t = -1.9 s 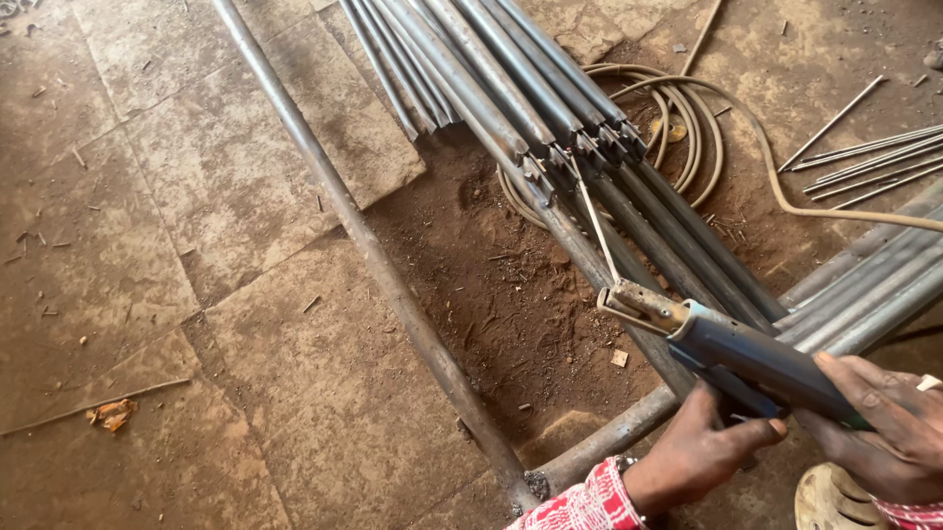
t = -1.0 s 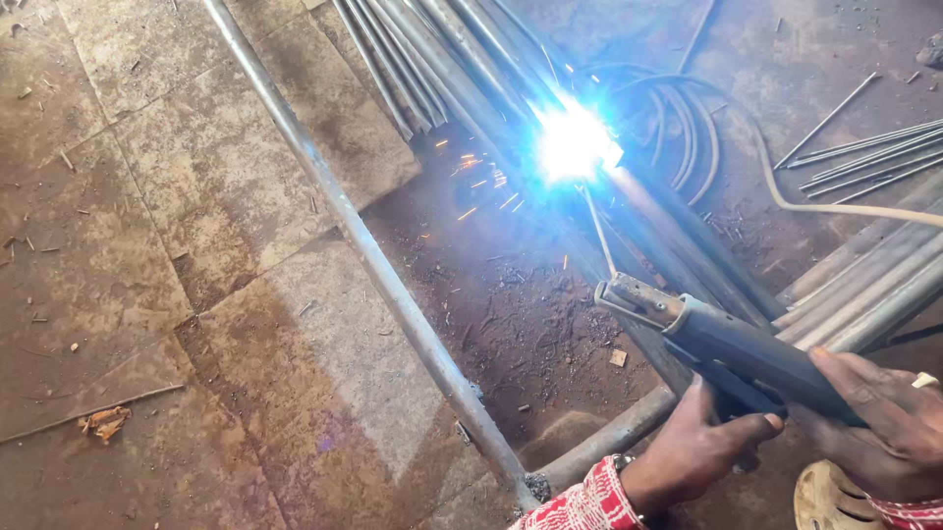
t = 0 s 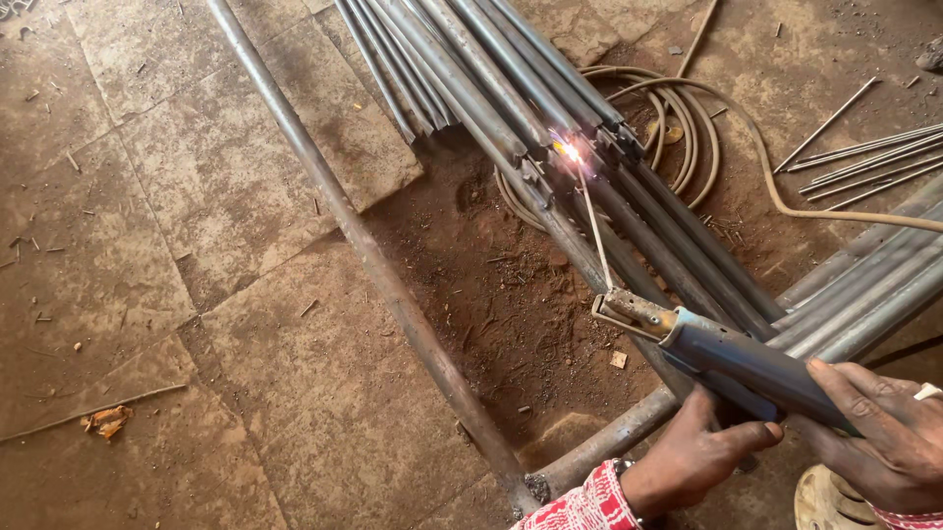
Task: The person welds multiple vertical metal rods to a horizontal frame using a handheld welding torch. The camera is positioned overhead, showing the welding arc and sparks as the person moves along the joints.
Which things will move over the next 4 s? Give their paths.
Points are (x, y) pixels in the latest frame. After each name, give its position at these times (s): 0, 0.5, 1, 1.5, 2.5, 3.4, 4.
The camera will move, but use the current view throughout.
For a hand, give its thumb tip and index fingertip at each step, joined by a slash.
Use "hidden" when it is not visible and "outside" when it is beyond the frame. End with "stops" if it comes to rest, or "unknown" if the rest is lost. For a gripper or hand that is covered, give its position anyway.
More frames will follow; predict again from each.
right hand: (810, 428)/(793, 410) (800, 424)/(797, 389) (811, 424)/(795, 407) (817, 431)/(798, 411) (816, 437)/(800, 405) (813, 439)/(798, 413) (811, 435)/(795, 412)

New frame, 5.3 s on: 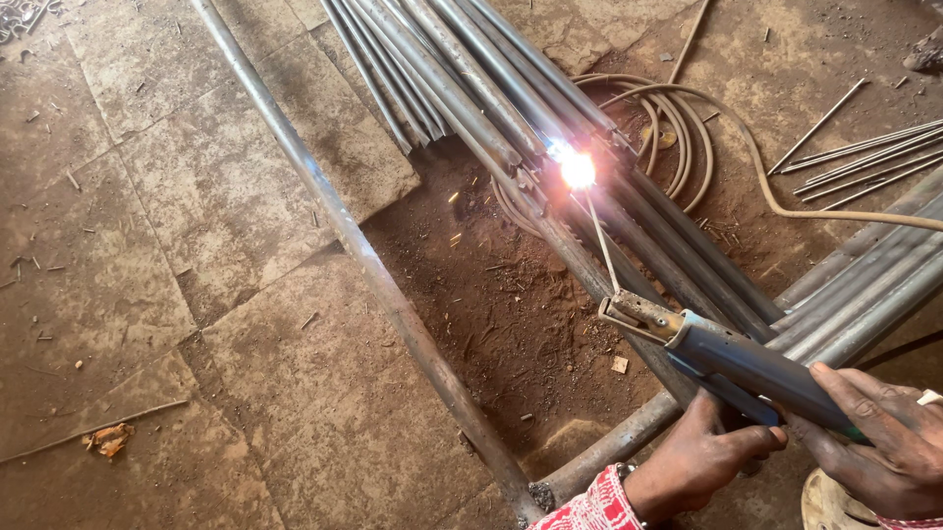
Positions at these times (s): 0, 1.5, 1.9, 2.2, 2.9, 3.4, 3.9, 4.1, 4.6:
blue welding electrode holder with rod: (737, 367) (737, 368) (739, 369) (738, 369) (737, 369) (737, 369) (762, 401) (746, 408) (702, 365)
left hand: (780, 432)/(763, 403) (778, 435)/(766, 414) (778, 437)/(766, 408) (779, 437)/(764, 407) (781, 438)/(765, 412) (778, 439)/(762, 411) (787, 500)/(782, 429) (779, 515)/(770, 464) (746, 435)/(735, 398)
right hand: (809, 440)/(792, 413) (806, 442)/(789, 414) (805, 439)/(790, 413) (808, 441)/(792, 414) (805, 442)/(789, 415) (800, 430)/(785, 410) (829, 432)/(811, 425) (821, 457)/(801, 441) (771, 427)/(762, 413)

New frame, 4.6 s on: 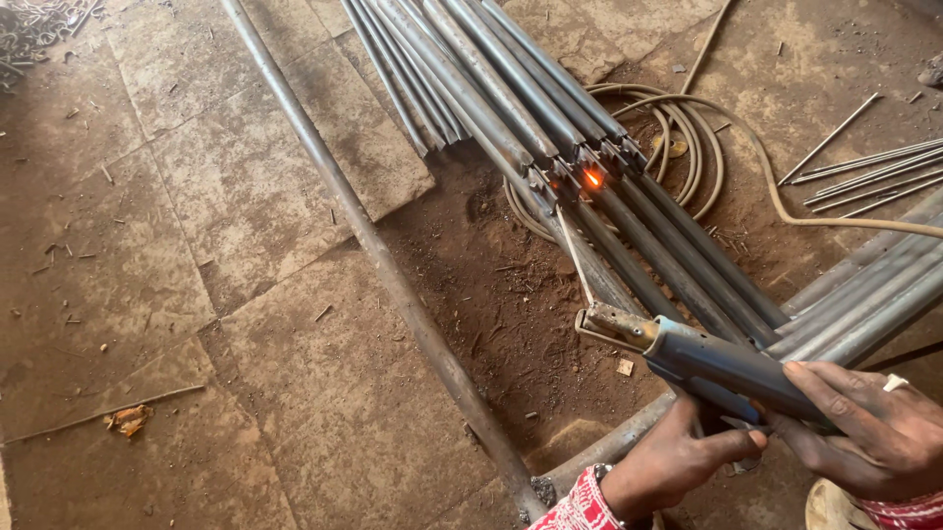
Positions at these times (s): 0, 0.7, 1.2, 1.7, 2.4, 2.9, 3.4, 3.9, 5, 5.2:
left hand: (757, 439)/(747, 403) (753, 425)/(751, 408) (743, 417)/(736, 385) (750, 422)/(742, 391) (750, 418)/(744, 390) (750, 418)/(746, 406) (746, 418)/(745, 401) (751, 418)/(748, 396) stops
right hand: (783, 434)/(774, 419) (770, 405)/(770, 402) (769, 408)/(772, 407) (776, 415)/(771, 410) stops

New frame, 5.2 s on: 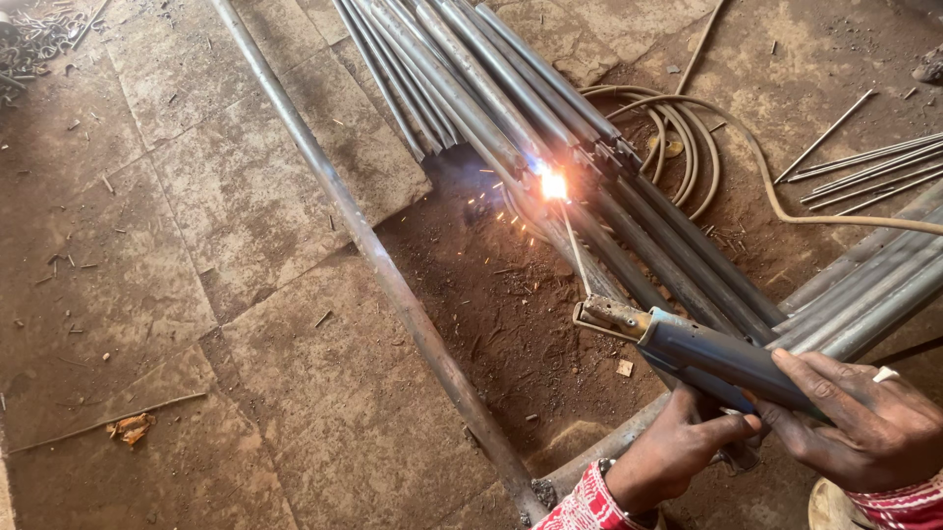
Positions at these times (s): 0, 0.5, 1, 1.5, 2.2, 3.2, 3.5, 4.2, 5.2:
blue welding electrode holder with rod: (706, 359) (707, 359) (708, 360) (708, 360) (710, 361) (710, 363) (711, 362) (714, 363) (741, 384)
left hand: (749, 421)/(746, 390) (750, 422)/(745, 393) (754, 421)/(747, 392) (753, 423)/(745, 386) (756, 424)/(750, 395) (755, 429)/(748, 384) (754, 432)/(752, 408) (760, 433)/(749, 402) (783, 467)/(772, 395)
right hand: (771, 416)/(765, 405) (776, 416)/(761, 405) (775, 414)/(762, 401) (775, 419)/(764, 403) (780, 421)/(764, 402) (776, 425)/(766, 407) (776, 423)/(767, 404) (778, 422)/(773, 400) (808, 444)/(789, 424)

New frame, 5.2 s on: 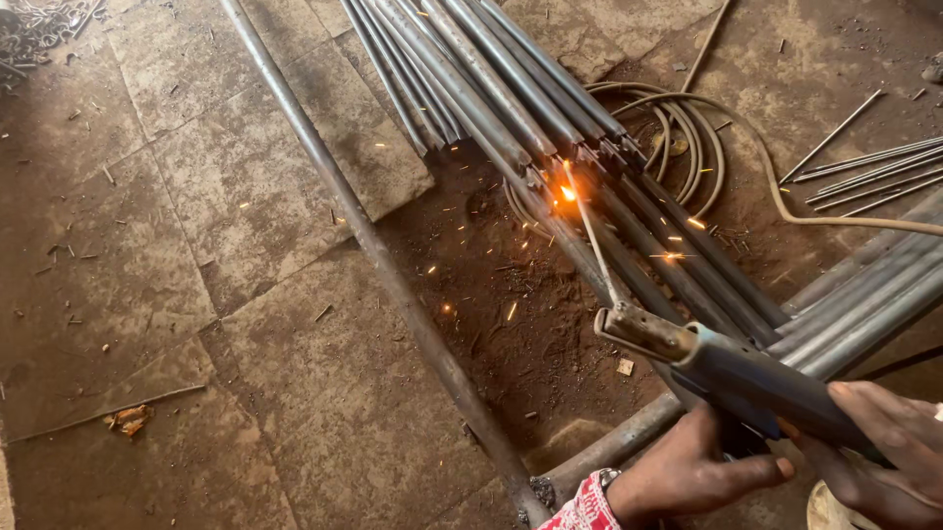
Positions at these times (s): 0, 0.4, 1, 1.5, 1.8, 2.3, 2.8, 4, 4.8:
blue welding electrode holder with rod: (744, 386) (701, 369) (682, 348) (681, 346) (686, 349) (679, 360) (690, 350) (670, 369) (663, 340)
left hand: (786, 470)/(776, 397) (752, 434)/(742, 410) (722, 408)/(709, 384) (728, 408)/(719, 378) (727, 410)/(714, 376) (722, 411)/(733, 385) (726, 420)/(726, 397) (680, 391)/(685, 394) (689, 375)/(701, 363)
right hand: (810, 447)/(792, 426) (770, 432)/(764, 414) (745, 398)/(743, 392) (748, 400)/(744, 396) (748, 406)/(748, 397) (746, 406)/(754, 389) (753, 395)/(775, 344) (721, 434)/(722, 399) (726, 398)/(721, 385)

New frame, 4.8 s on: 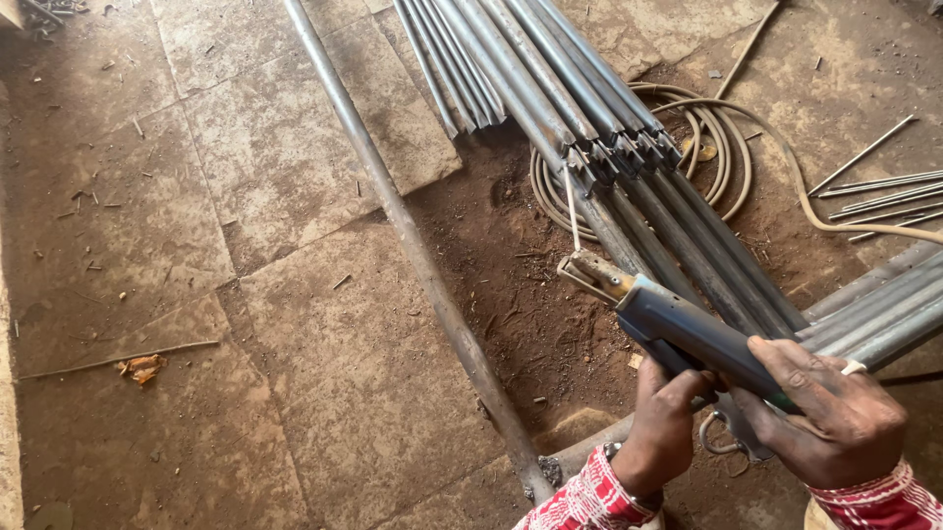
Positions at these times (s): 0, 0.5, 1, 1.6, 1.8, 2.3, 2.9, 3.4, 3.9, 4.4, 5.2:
left hand: (708, 368)/(720, 357) (711, 376)/(720, 354) (714, 381)/(725, 366) (714, 387)/(718, 364) (710, 387)/(712, 357) (712, 387)/(716, 357) (712, 389)/(720, 362) (716, 389)/(725, 366) (717, 388)/(729, 370) (719, 392)/(725, 369) (720, 394)/(731, 375)
right hand: (741, 394)/(738, 381) (741, 388)/(765, 347) (740, 400)/(760, 361) (744, 408)/(747, 395) (746, 410)/(747, 396) (749, 407)/(749, 393) (752, 405)/(756, 379) (752, 405)/(749, 396) (751, 408)/(762, 372) (751, 411)/(750, 398) (754, 410)/(758, 389)

